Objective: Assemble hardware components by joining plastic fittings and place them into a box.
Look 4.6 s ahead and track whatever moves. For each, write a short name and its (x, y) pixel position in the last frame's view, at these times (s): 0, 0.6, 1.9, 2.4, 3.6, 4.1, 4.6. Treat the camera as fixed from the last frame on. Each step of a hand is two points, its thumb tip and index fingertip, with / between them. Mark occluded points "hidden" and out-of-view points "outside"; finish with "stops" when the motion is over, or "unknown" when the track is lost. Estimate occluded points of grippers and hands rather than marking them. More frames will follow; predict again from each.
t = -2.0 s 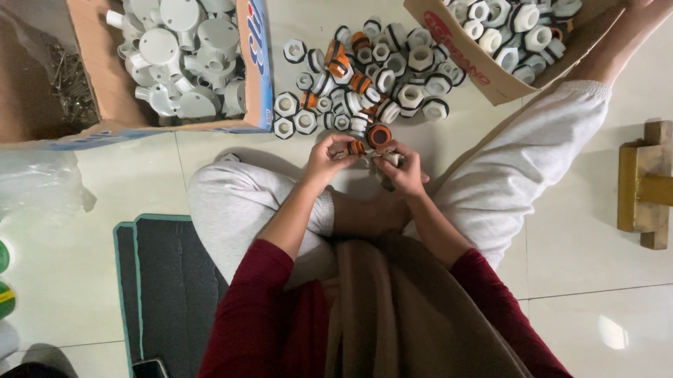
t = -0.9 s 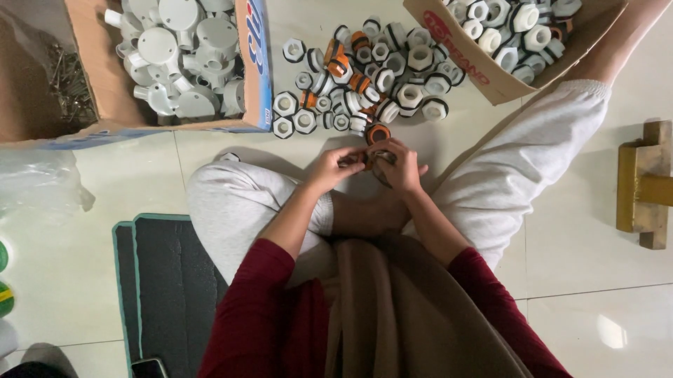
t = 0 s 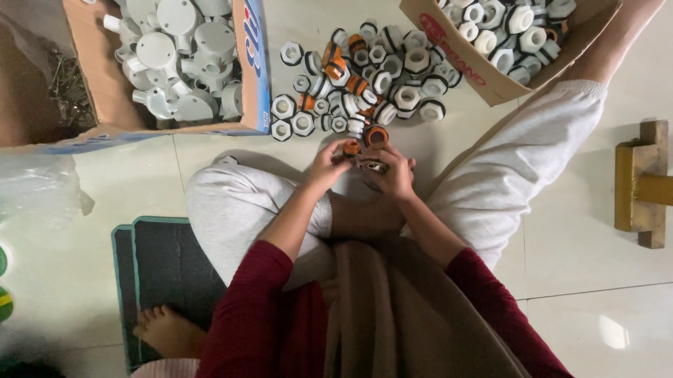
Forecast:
beige wiping cloth: (373, 170) (378, 166) (376, 167) (380, 164) (382, 169) (475, 138) (454, 134)
small orange fitting with black ring: (350, 149) (351, 152) (354, 151) (357, 151) (351, 141) (438, 79) outside
left hand: (354, 166)/(351, 142) (357, 163)/(359, 146) (356, 166)/(358, 145) (352, 151)/(356, 139) (359, 145)/(358, 132) (459, 75)/(449, 60) (468, 73)/(449, 44)
right hand: (361, 166)/(360, 154) (371, 158)/(367, 149) (369, 161)/(366, 153) (373, 159)/(371, 149) (379, 152)/(371, 141) (491, 127)/(478, 128) (451, 128)/(455, 121)

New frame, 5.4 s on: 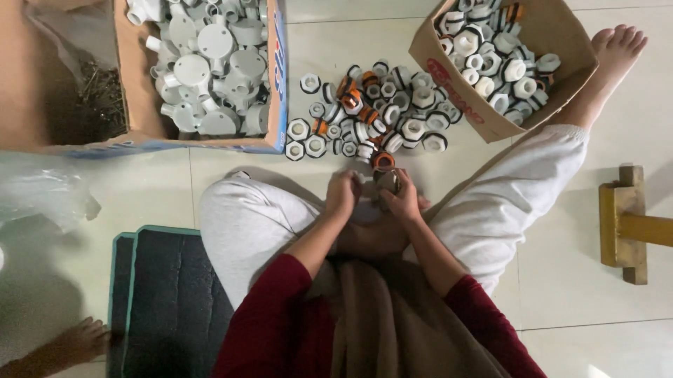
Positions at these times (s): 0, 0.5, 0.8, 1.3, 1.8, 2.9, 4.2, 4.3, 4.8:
beige wiping cloth: (386, 185) (375, 187) stops
left hand: (351, 171)/(357, 184) (364, 174)/(356, 167) (361, 178)/(358, 167) (358, 182)/(364, 172) (349, 176)/(350, 158) (353, 171)/(354, 174) (354, 180)/(350, 164) (353, 179)/(350, 163) (355, 183)/(347, 159)
right hand: (380, 190)/(386, 166) (362, 186)/(371, 164) (367, 189)/(373, 168) (376, 180)/(374, 182) (369, 187)/(370, 174) (363, 189)/(366, 176) (371, 174)/(368, 173) (363, 183)/(361, 179) (370, 180)/(368, 170)

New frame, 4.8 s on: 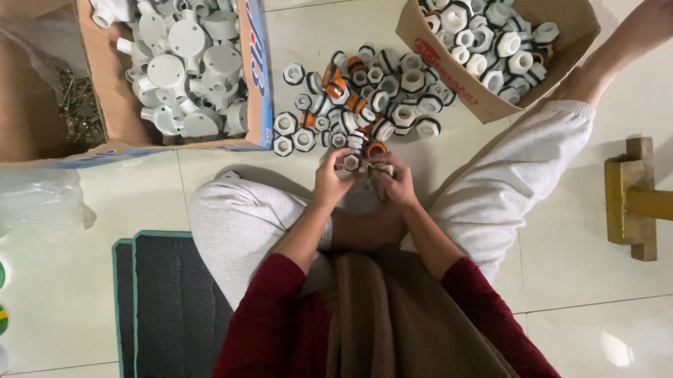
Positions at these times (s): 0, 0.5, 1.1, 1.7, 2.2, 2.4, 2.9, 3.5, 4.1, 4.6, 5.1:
beige wiping cloth: (379, 180) (374, 180) (375, 177) (373, 175) (378, 175) (379, 176) (377, 174) (374, 170) (447, 156) (431, 151) (428, 151)
white fitting with black ring: (350, 163) (351, 167) (357, 167) (357, 171) (351, 166) (352, 169) (352, 167) (350, 167) (414, 124) hidden hidden
white fitting with black ring: hidden hidden hidden hidden hidden hidden hidden hidden (399, 188) (399, 188) (384, 180)
left hand: (358, 172)/(349, 148) (359, 175)/(356, 153) (357, 173)/(365, 152) (361, 166)/(361, 165) (361, 172)/(355, 155) (361, 177)/(360, 159) (362, 176)/(352, 160) (361, 169)/(351, 162) (409, 119)/(408, 123) (456, 56)/(442, 37) (377, 201)/(386, 190)
right hand: (373, 168)/(371, 158) (368, 176)/(361, 165) (367, 171)/(366, 162) (368, 181)/(370, 166) (372, 170)/(369, 161) (375, 170)/(371, 158) (373, 165)/(373, 156) (368, 173)/(369, 160) (458, 136)/(452, 139) (433, 144)/(440, 137) (427, 148)/(431, 131)

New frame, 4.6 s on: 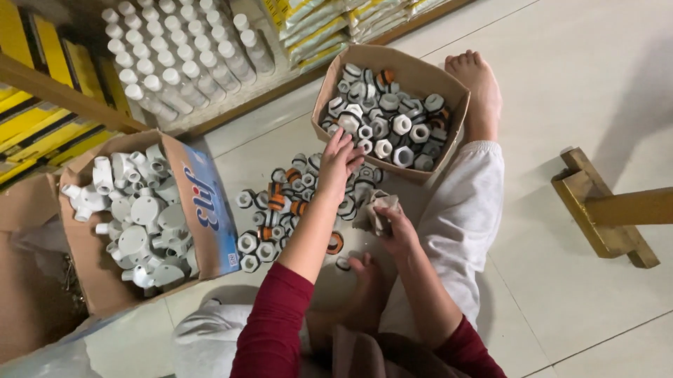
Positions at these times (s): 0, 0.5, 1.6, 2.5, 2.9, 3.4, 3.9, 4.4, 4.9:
beige wiping cloth: (379, 212) (373, 214) (345, 252) (333, 270) (339, 266) (337, 269) (333, 267) (341, 267) (344, 264)
white fitting with black ring: (344, 264) (332, 256) (299, 264) (301, 271) (295, 265) (294, 263) (292, 264) (298, 270) (299, 270)
left hand: (351, 140)/(340, 128) (345, 273)/(349, 260) (317, 270)/(305, 250) (319, 274)/(316, 255) (311, 264)/(307, 248) (309, 262)/(307, 247) (313, 263)/(309, 247) (318, 272)/(313, 253) (318, 271)/(315, 253)
right hand: (376, 206)/(383, 197) (369, 212)/(372, 195) (344, 252)/(340, 227) (329, 260)/(319, 261) (334, 257)/(328, 248) (339, 264)/(324, 261) (328, 269)/(321, 258) (333, 262)/(329, 255) (338, 261)/(339, 251)

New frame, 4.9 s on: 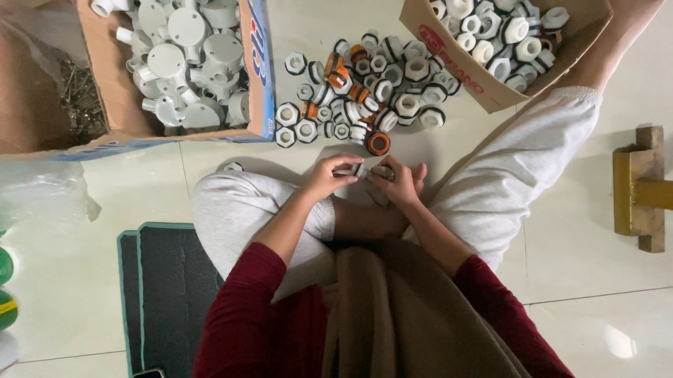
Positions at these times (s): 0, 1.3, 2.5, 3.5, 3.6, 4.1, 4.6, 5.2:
beige wiping cloth: (380, 181) (375, 184) (381, 178) (376, 180) (374, 181) (371, 186) (388, 162) (402, 156)
white fitting with black ring: (355, 170) (355, 167) (358, 172) (353, 171) (354, 177) (353, 173) (348, 151) hidden
left hand: (358, 179)/(361, 159) (357, 176)/(355, 156) (360, 183)/(363, 161) (359, 182)/(357, 161) (355, 177)/(355, 168) (354, 182)/(362, 164) (362, 157)/(352, 143) (458, 65)/(446, 19)
right hand: (374, 176)/(378, 166) (366, 174)/(363, 170) (377, 171)/(374, 160) (369, 177)/(370, 165) (365, 180)/(366, 169) (363, 169)/(362, 169) (391, 144)/(383, 153) (407, 145)/(397, 152)

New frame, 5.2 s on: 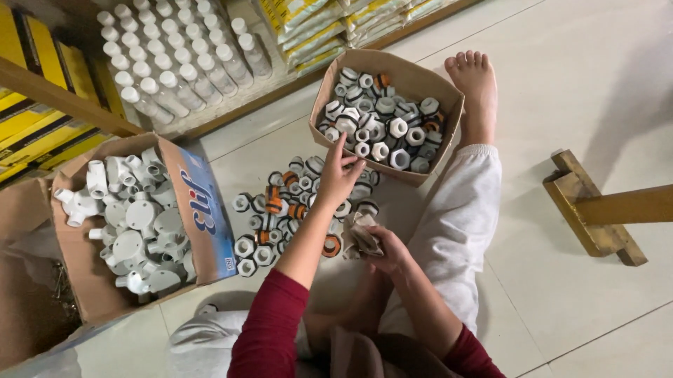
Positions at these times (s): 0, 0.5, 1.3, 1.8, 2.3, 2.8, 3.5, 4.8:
beige wiping cloth: (363, 236) (355, 239) (347, 256) (346, 260) (372, 256) (366, 234) (345, 255) (346, 251)
large orange fitting with black ring: (330, 246) (326, 241) (316, 253) (324, 262) (319, 268) (299, 256) (318, 264) (317, 259)
left hand: (364, 160)/(344, 131) (337, 252)/(337, 239) (329, 255)/(320, 238) (329, 254)/(328, 247) (336, 274)/(333, 255) (320, 262)/(303, 238) (335, 272)/(323, 247) (317, 248)/(324, 248)
right hand: (363, 226)/(359, 233) (356, 234)/(351, 236) (342, 249)/(341, 250) (343, 263)/(337, 254) (371, 268)/(361, 253) (366, 226)/(363, 230) (339, 263)/(343, 249) (343, 247)/(337, 240)

